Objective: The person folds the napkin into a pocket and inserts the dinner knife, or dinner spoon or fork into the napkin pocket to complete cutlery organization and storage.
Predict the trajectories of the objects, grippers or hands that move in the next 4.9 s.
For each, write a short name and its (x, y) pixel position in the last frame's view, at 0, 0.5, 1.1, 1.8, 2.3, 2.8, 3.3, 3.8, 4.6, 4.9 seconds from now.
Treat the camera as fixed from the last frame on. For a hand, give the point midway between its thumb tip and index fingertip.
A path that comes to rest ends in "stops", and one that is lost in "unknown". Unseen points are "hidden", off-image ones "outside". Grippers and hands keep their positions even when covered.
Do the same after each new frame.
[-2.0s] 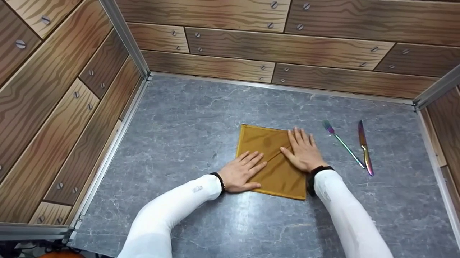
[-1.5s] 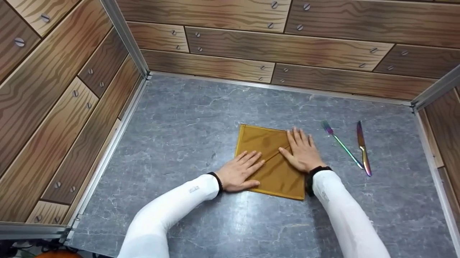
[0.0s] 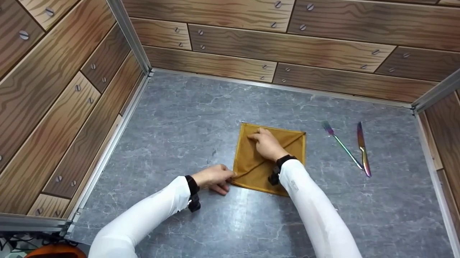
mustard yellow cloth napkin: (270, 158) (270, 159) (271, 159) (280, 166) (272, 164) (234, 121) (232, 154) (253, 155) (268, 157) (268, 157)
left hand: (241, 180) (245, 177) (251, 174) (260, 184) (252, 184) (232, 164) (254, 185) (281, 191) (302, 195) (302, 193)
right hand: (259, 141) (259, 140) (251, 138) (254, 136) (255, 123) (251, 90) (274, 131) (294, 136) (308, 134) (308, 134)

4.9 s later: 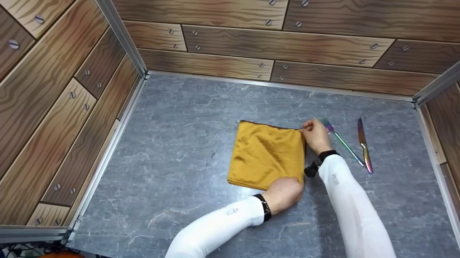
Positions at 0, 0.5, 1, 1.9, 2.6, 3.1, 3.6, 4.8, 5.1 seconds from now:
left hand: (303, 193) (297, 186) (263, 138) (257, 138) (256, 138) (257, 139) (257, 138) (243, 147) (242, 162)
right hand: (307, 132) (309, 130) (295, 143) unknown

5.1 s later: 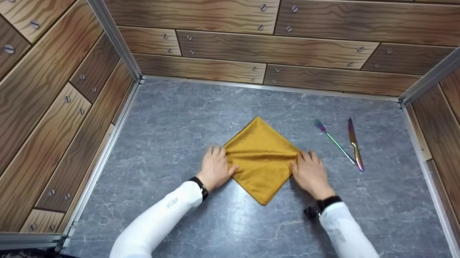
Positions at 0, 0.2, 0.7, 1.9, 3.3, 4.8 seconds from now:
mustard yellow cloth napkin: (260, 160) (261, 159) (266, 159) (266, 157) (266, 150) (267, 147)
left hand: (237, 163) (240, 172) (247, 184) (243, 183) (241, 164) (243, 155)
right hand: (300, 160) (300, 152) (296, 141) (294, 186) (297, 178) (302, 164)

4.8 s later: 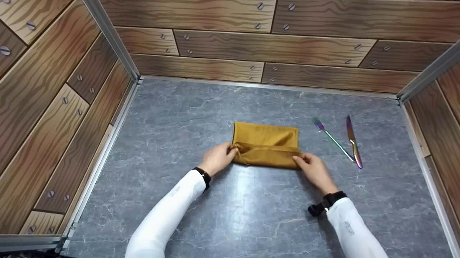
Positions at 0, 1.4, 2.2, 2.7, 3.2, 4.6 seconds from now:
left hand: (241, 154) (239, 149) (248, 147) (260, 155) stops
right hand: (301, 162) (301, 157) (300, 157) (300, 157) (300, 159) (265, 165)

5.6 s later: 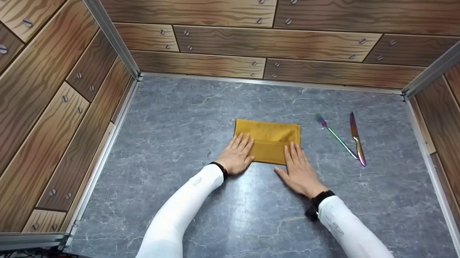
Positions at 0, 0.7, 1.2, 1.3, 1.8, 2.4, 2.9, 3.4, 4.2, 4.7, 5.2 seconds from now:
mustard yellow cloth napkin: (267, 142) (267, 142) (267, 142) (267, 142) (268, 142) (268, 142) (269, 143) (269, 151) stops
left hand: (260, 150) (260, 150) (248, 142) (246, 141) (243, 135) (244, 139) (244, 141) (242, 146) (258, 155) (256, 152) (254, 156)

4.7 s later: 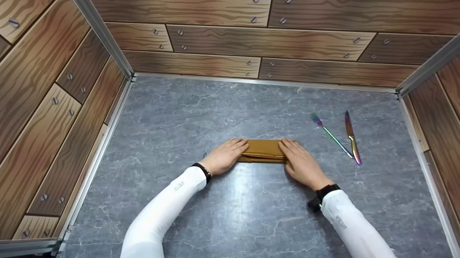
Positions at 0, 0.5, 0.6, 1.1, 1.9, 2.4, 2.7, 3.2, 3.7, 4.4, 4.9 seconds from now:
left hand: (251, 153) (250, 156) (250, 156) (249, 156) (255, 158) (271, 164) (271, 165) (269, 151) (262, 152) (255, 151) (254, 152)
right hand: (288, 155) (290, 158) (290, 159) (290, 161) (291, 162) (287, 162) (274, 158) (272, 156) (272, 157) (277, 160) (279, 160)

